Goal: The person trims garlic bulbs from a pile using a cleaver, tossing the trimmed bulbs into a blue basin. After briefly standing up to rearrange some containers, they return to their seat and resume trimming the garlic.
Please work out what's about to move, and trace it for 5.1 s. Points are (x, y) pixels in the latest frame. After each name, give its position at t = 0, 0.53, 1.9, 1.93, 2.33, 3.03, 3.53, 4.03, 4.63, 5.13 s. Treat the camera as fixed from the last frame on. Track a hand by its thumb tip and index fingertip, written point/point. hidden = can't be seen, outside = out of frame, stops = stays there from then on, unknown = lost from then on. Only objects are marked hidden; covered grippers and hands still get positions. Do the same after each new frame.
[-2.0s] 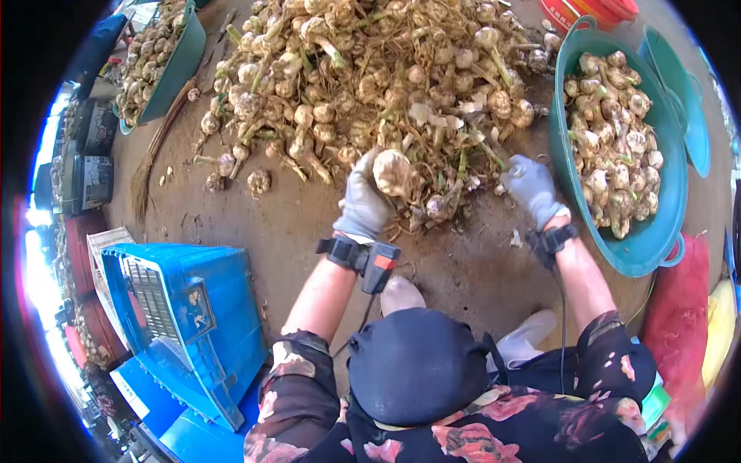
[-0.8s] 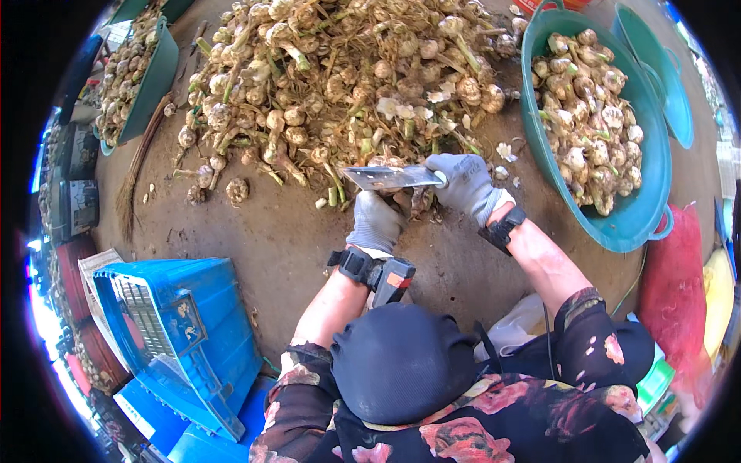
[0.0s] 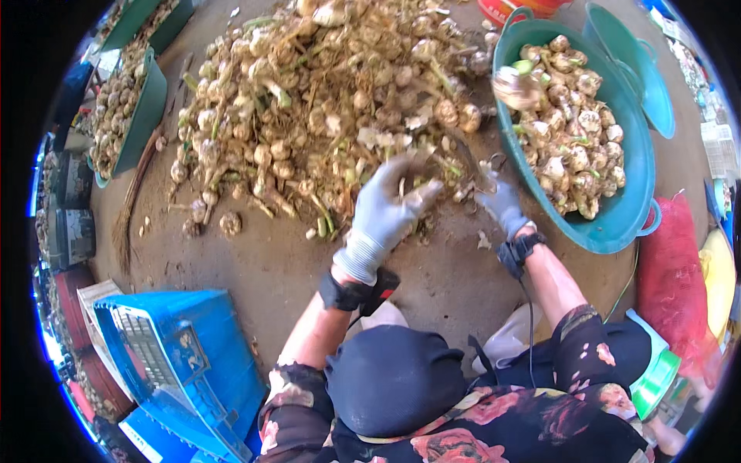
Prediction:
steel cleaver with wooden handle: (468, 159) (384, 178) hidden hidden (417, 164) (336, 214) (432, 162) (372, 152) (437, 163) (378, 182)
pinkish garlic bulb: hidden (372, 217) (444, 135) (492, 127) hidden hidden hidden hidden hidden hidden
white garlic bulb with stalk: (263, 155) (263, 155) (263, 155) (263, 155) (258, 158) (337, 190) (344, 199) (386, 207) (556, 96) hidden
brownish garlic bulb with stalk: (263, 188) (263, 188) (263, 188) (263, 188) (263, 188) (263, 188) (263, 188) (263, 188) (263, 188) (327, 185)
left hand: (431, 198)/(416, 169) (367, 201)/(365, 197) (358, 154)/(366, 137) (398, 133)/(400, 111) (263, 175)/(255, 174) (341, 216)/(338, 203) (358, 216)/(356, 195) (365, 193)/(386, 191) (348, 176)/(314, 152) (339, 210)/(335, 183)
right hand: (475, 194)/(479, 183) (416, 201)/(417, 192) (441, 184)/(447, 179) (435, 186)/(442, 179) (430, 203)/(434, 200) (381, 216)/(378, 204) (433, 192)/(435, 185) (384, 197)/(382, 191) (449, 205)/(449, 199) (397, 207)/(398, 202)

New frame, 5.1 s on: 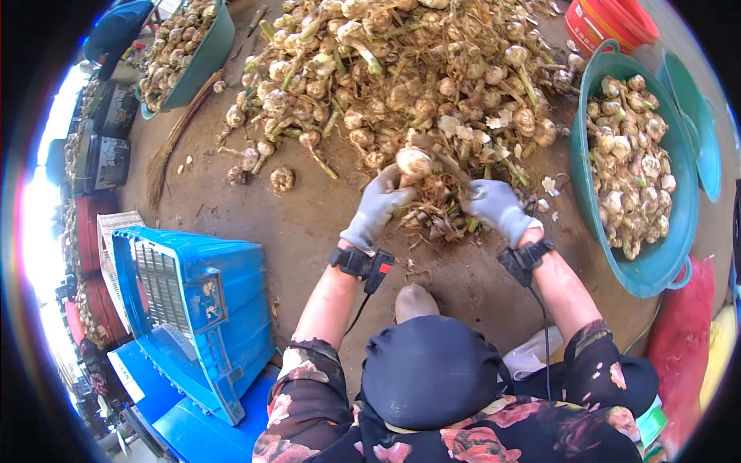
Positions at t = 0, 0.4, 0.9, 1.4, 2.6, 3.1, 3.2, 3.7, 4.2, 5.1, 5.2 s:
steel cleaver with wooden handle: (454, 172) (403, 190) (513, 155) (441, 164) hidden (408, 209) (405, 206) (513, 153) (502, 170) (435, 192) (433, 193)
brownish garlic bulb with stalk: (413, 162) (415, 176) (417, 196) (456, 213) hidden hidden hidden hidden hidden hidden hidden
large pale garlic bulb: hidden hidden hidden hidden (430, 203) (413, 187) (413, 187) (481, 171) (632, 243) stops
garlic bulb with stalk: hidden hidden hidden hidden hidden hidden hidden hidden (396, 138) (430, 203) (428, 205)
left hand: (414, 190)/(414, 162) (428, 205)/(425, 192) (432, 205)/(430, 188) (437, 191)/(451, 188) (424, 190)/(426, 186) (426, 200)/(428, 196) (439, 204)/(433, 199) (473, 162)/(481, 155) (385, 154)/(377, 145) (449, 208)/(448, 196) (445, 211)/(443, 196)
right hand: (466, 202)/(467, 197) (448, 205)/(450, 192) (512, 189)/(512, 190) (474, 195)/(469, 187) (483, 206)/(483, 198) (447, 218)/(449, 206) (448, 217)/(449, 205) (517, 194)/(520, 186) (509, 209)/(515, 205) (469, 201)/(466, 194) (474, 201)/(473, 196)

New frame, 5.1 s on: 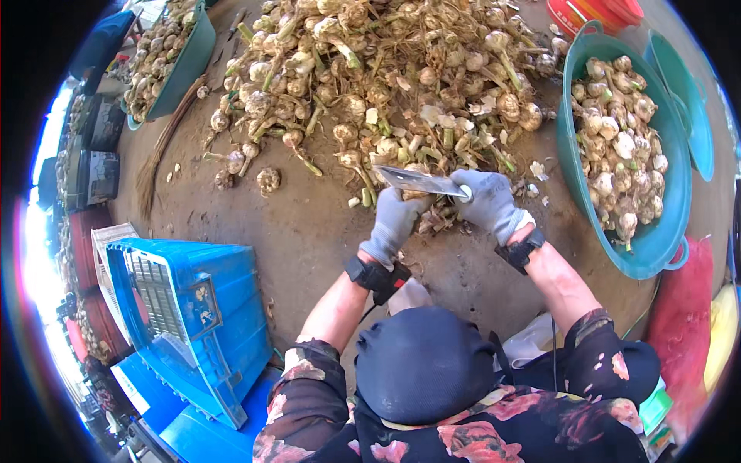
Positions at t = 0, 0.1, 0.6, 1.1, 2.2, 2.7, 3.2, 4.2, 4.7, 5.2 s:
steel cleaver with wooden handle: (419, 182) (417, 184) (515, 108) (520, 121) (384, 179) (377, 211) (394, 203) (386, 176) (384, 213) (398, 208)
garlic bulb with stalk: (415, 193) (413, 195) (460, 168) (568, 171) hidden hidden hidden hidden hidden hidden
large garlic bulb: hidden hidden hidden hidden (394, 196) (370, 189) (392, 190) hidden hidden hidden
dirty tan garlic bulb: hidden hidden hidden hidden (309, 148) (309, 148) (309, 148) (392, 185) (374, 193) (391, 198)
left hand: (434, 197)/(433, 185) (430, 200)/(428, 185) (433, 164)/(435, 154) (536, 170)/(530, 116) (391, 201)/(402, 195) (374, 190)/(386, 182) (378, 195)/(388, 193) (409, 192)/(401, 186) (404, 205)/(394, 196) (367, 197)/(392, 192)
right hand: (454, 189)/(451, 182) (460, 189)/(459, 184) (474, 156)/(464, 150) (506, 178)/(502, 177) (432, 182)/(431, 179) (431, 202)/(431, 196) (431, 197)/(429, 191) (437, 179)/(435, 173) (428, 209)/(429, 202) (435, 207)/(435, 200)

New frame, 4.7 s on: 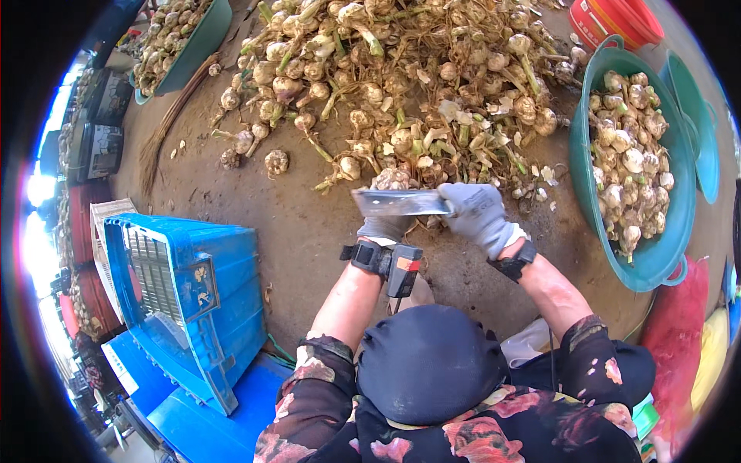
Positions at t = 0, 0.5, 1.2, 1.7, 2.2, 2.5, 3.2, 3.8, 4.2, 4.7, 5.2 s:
steel cleaver with wooden handle: (401, 203) (414, 200) (481, 154) (417, 177) (445, 164) (488, 118) (457, 139) (437, 153) (410, 176) (520, 158) (487, 149)
dirty tan garlic bulb: (391, 182) (410, 188) hidden hidden hidden hidden hidden hidden hidden hidden hidden
small white garlic bulb: (348, 168) (348, 168) (348, 168) (398, 163) (412, 185) (470, 172) (635, 127) hidden hidden hidden hidden
cream garlic bulb: hidden hidden hidden hidden hidden hidden hidden (417, 157) (411, 164) (473, 119) hidden
left hand: (419, 197)/(409, 188) (383, 185)/(409, 183) (342, 184)/(334, 172) (409, 181)/(399, 166) (433, 200)/(426, 188) (452, 176)/(442, 140) (574, 159)/(565, 107) (430, 184)/(426, 169) (419, 189)/(419, 177) (497, 157)/(490, 137) (369, 108)/(355, 106)
right hand: (444, 203)/(446, 197) (451, 202)/(451, 195) (491, 191)/(495, 187) (455, 194)/(455, 187) (484, 186)/(485, 185) (484, 156)/(469, 161) (519, 174)/(515, 170) (461, 195)/(464, 188) (454, 193)/(456, 183) (515, 191)/(516, 187) (490, 191)/(493, 186)

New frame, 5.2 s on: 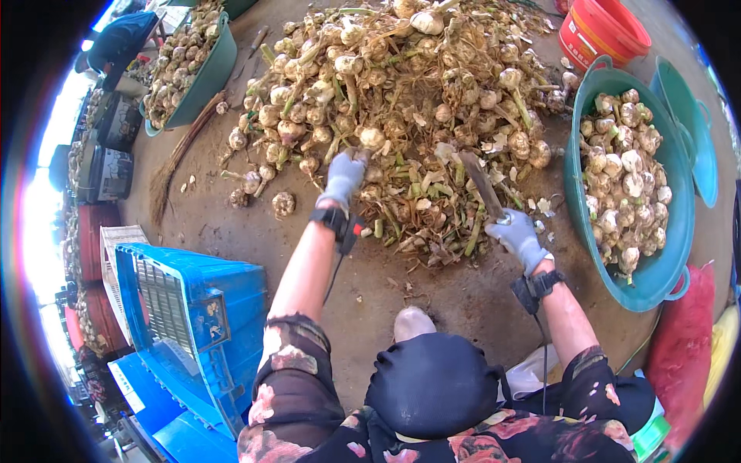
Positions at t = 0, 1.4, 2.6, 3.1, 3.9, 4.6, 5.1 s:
steel cleaver with wooden handle: (482, 185) (483, 155) (442, 197) (441, 211) (491, 188) (498, 200) (456, 189)
tan garlic bulb: (372, 138) (458, 212) hidden hidden hidden hidden hidden
round garlic bulb: hidden hidden (414, 193) (419, 217) (447, 201) hidden hidden
garlic bulb with thick stalk: hidden hidden hidden hidden hidden (259, 179) (324, 175)
left hand: (367, 151)/(354, 148) (448, 206)/(462, 204) (426, 205)/(423, 190) (444, 231)/(437, 223) (450, 197)/(450, 186) (259, 178)/(239, 186) (315, 167)/(313, 159)
right hand: (486, 227)/(489, 221) (466, 201)/(462, 200) (471, 224)/(471, 217) (476, 220)/(475, 216) (507, 207)/(504, 205) (499, 241)/(498, 236) (471, 226)/(469, 218)

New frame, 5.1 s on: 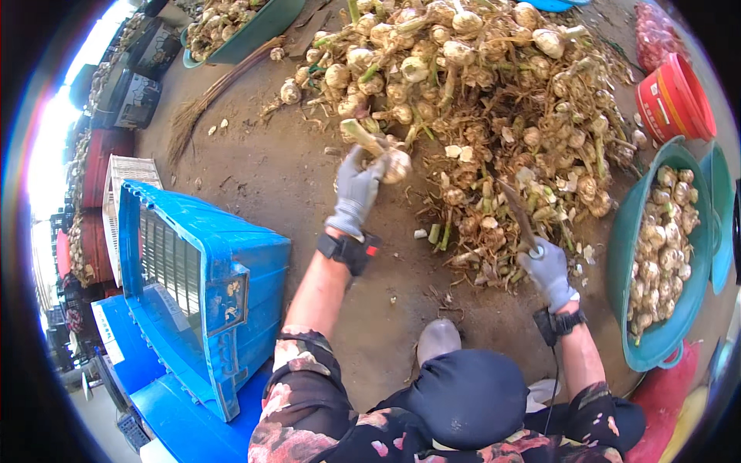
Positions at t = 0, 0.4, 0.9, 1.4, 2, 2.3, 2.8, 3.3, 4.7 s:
steel cleaver with wooden handle: (518, 215) (483, 206) (444, 250) (504, 218) (533, 219) (545, 220) (536, 223) (461, 228) (449, 243)
garlic bulb with thick stalk: (394, 166) (465, 255) (447, 219) (445, 224) (434, 230) (687, 207) hidden hidden hidden
small brownish garlic bulb: hidden (354, 162) (354, 162) (354, 162) (354, 162) (354, 162) (359, 183) (455, 231) (452, 238)
left hand: (386, 154)/(384, 144) (473, 234)/(478, 234) (469, 242)/(461, 232) (436, 216)/(449, 212) (420, 214)/(438, 212) (497, 162)/(482, 139) (348, 184)/(357, 173) (460, 248)/(457, 242) (436, 232)/(445, 235)
right hand: (523, 256)/(522, 247) (518, 236)/(517, 231) (488, 260)/(490, 251) (538, 241)/(536, 238) (542, 251)/(543, 246) (546, 258)/(550, 253) (537, 261)/(541, 256) (491, 251)/(492, 247) (487, 252)/(487, 246)

